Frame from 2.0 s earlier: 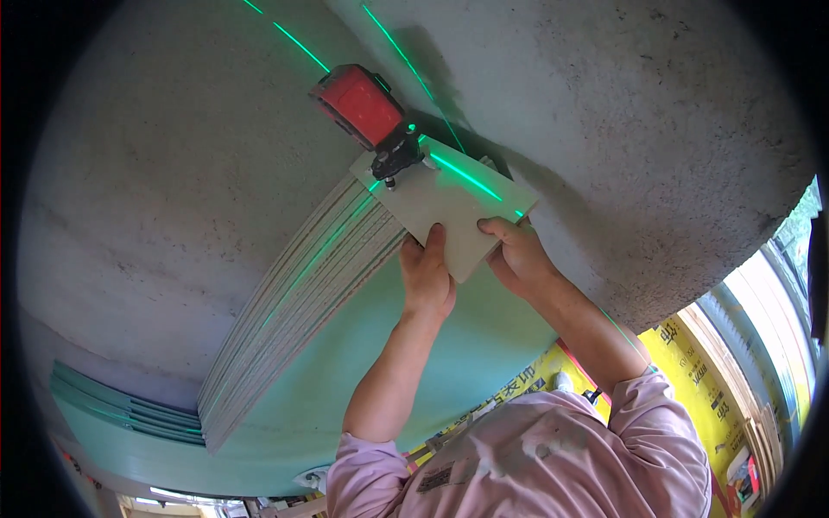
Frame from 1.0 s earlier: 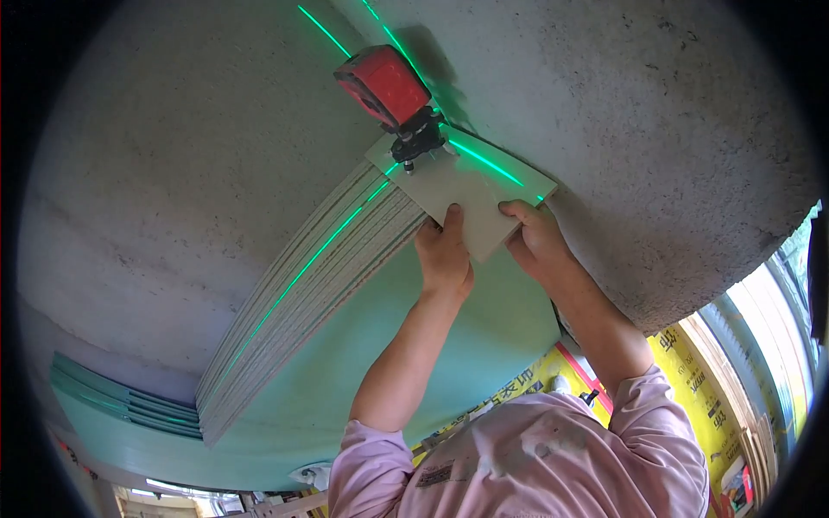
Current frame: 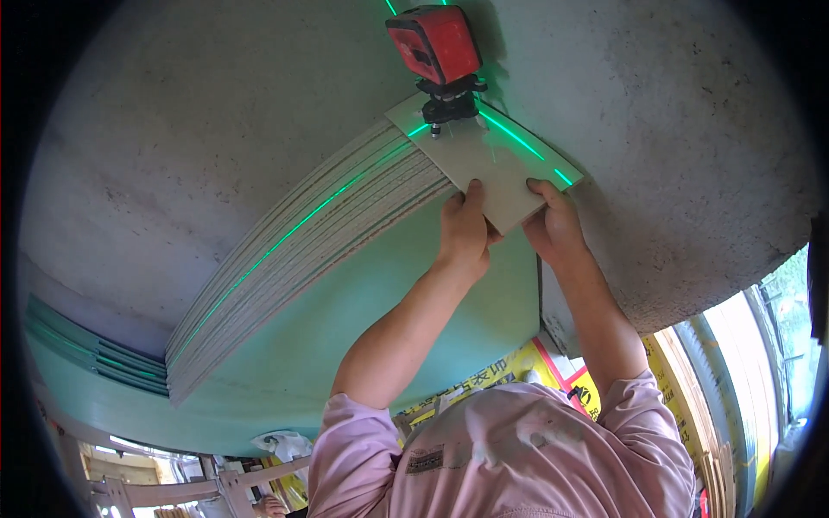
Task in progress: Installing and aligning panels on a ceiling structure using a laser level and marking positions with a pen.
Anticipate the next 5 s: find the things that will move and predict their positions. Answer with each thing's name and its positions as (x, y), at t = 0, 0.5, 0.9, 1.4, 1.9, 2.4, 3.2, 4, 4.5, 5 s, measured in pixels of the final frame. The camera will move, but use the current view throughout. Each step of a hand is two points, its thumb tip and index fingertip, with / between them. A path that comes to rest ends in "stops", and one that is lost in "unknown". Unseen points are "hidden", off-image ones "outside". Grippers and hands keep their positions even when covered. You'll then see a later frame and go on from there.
beige rectangular tile: (486, 157) (485, 156) (485, 159) (484, 157) (485, 159) (492, 159) (516, 147) (533, 149) (535, 150) (495, 159)
left hand: (475, 184)/(489, 188) (477, 184)/(501, 188) (478, 189)/(503, 193) (472, 187)/(499, 189) (474, 187)/(502, 189) (480, 189)/(504, 189) (542, 305)/(547, 305) (526, 324)/(528, 324) (535, 324)/(537, 323) (527, 196)/(526, 188)
right hand: (534, 178)/(523, 163) (579, 183)/(522, 168) (543, 184)/(515, 175) (517, 176)/(505, 178) (521, 177)/(506, 178) (527, 173)/(508, 170) (544, 156)/(529, 154) (528, 150)/(527, 142) (522, 148)/(524, 137) (525, 155)/(527, 147)

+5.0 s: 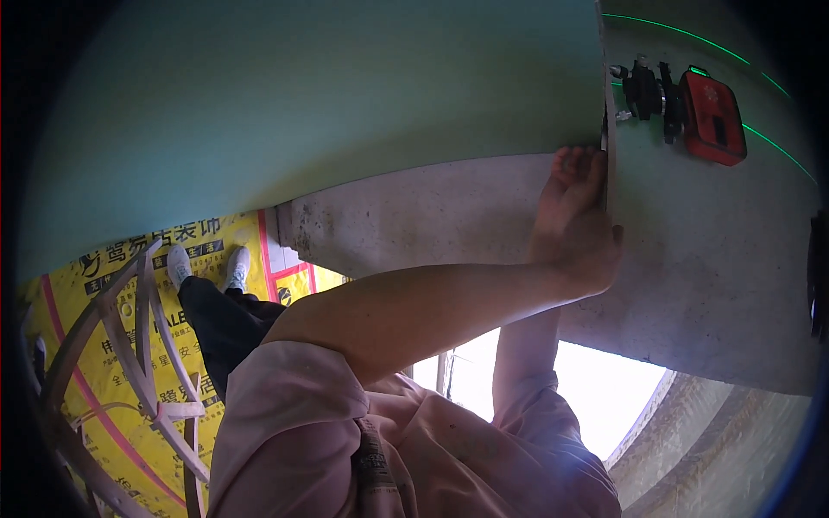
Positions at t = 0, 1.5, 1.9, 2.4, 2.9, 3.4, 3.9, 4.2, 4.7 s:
beige rectangular tile: (609, 149) (612, 161) (613, 151) (605, 148) (603, 141) (597, 133) stops
left hand: (618, 216)/(604, 195) (609, 236)/(601, 235) (612, 234)/(602, 240) (608, 236)/(597, 245) (598, 227)/(577, 219) (573, 221)/(560, 205) (616, 176)/(600, 155) (615, 52)/(609, 29) (579, 58)/(571, 42)
right hand: (602, 164)/(602, 158) (596, 155)/(597, 149) (600, 151)/(597, 149) (587, 156)/(589, 152) (560, 199)/(566, 192) (499, 236)/(515, 224) (505, 289)/(527, 273) (596, 292)/(615, 282) (623, 176)/(620, 175)

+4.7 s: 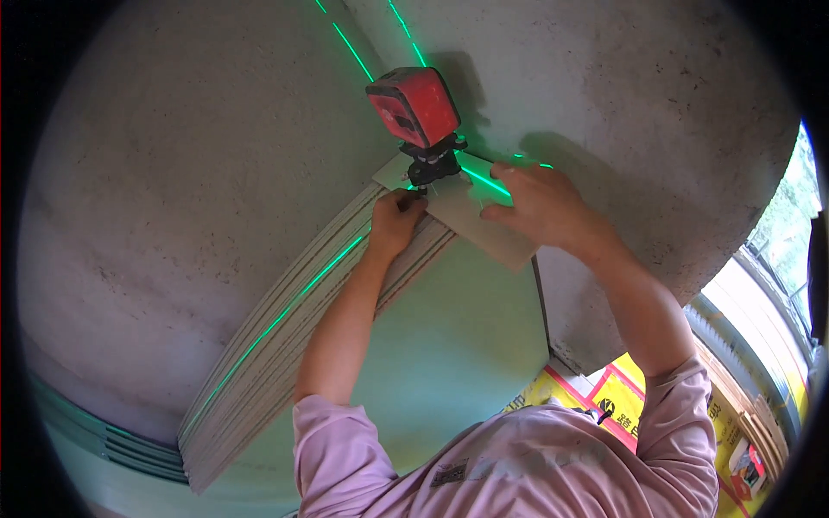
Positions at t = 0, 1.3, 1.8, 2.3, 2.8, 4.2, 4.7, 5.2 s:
left hand: (426, 205)/(420, 199) (429, 199)/(426, 196) (428, 198)/(424, 194) (428, 200)/(424, 194) (429, 201)/(425, 195) (434, 199)/(431, 193) (452, 208)/(447, 200) (456, 210)/(450, 201)
right hand: (494, 210)/(510, 189) (472, 144)/(499, 79) (551, 250)/(566, 194) (505, 176)/(526, 114) (414, 137)/(454, 69) (417, 115)/(439, 67) (413, 114)/(438, 68) (421, 111)/(442, 64)

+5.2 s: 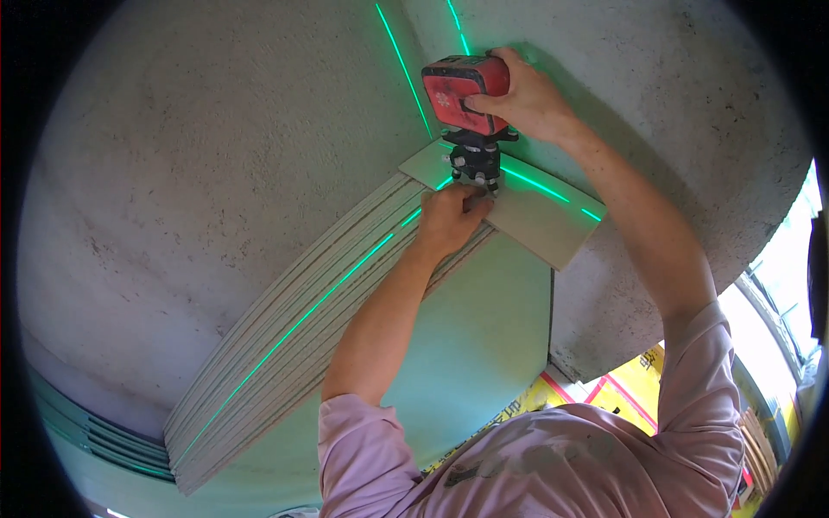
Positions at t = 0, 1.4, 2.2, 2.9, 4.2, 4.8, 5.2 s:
red laser level with black base: (469, 111) (485, 114) (485, 114) (487, 115) (493, 116) (493, 116) (486, 123)
left hand: (488, 207)/(480, 198) (465, 196)/(459, 191) (457, 192)/(445, 182) (431, 188)/(423, 177) (434, 188)/(425, 175) (454, 178)/(455, 179) (461, 173)/(464, 178)
right hand: (471, 103)/(492, 62) (491, 109)/(506, 63) (491, 116)/(519, 56) (500, 116)/(517, 59) (547, 376)/(552, 340) (565, 392)/(568, 374) (568, 354)/(571, 348)

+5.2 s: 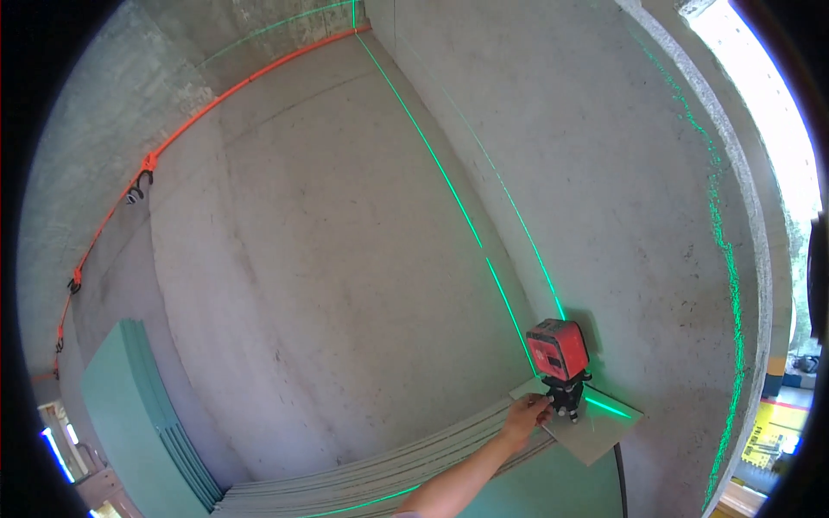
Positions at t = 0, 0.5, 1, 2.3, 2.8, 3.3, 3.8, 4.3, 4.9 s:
left hand: (545, 398)/(549, 402) (548, 398)/(549, 404) (547, 395)/(546, 400) (544, 390)/(548, 400) (543, 419)/(522, 405) stops
right hand: outside (641, 479)/(645, 481) unknown

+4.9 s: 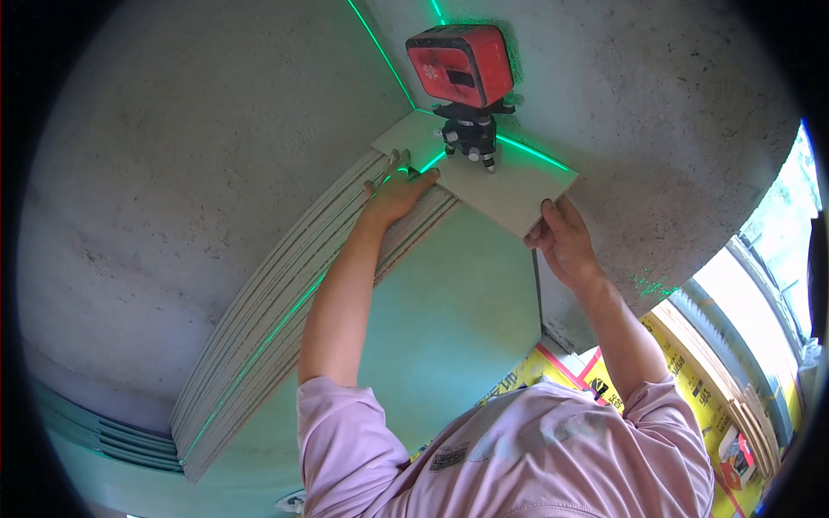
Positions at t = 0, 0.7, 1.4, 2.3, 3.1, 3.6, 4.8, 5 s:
red laser level with black base: (462, 83) (463, 81) (454, 84) (480, 81) (464, 94) (466, 89) stops
right hand: (548, 201)/(535, 193) (579, 350)/(580, 344) (589, 349)/(588, 350) (528, 103)/(543, 60) (483, 99)/(508, 34) (474, 104)/(510, 34) (480, 95)/(505, 31) (480, 96)/(506, 31)

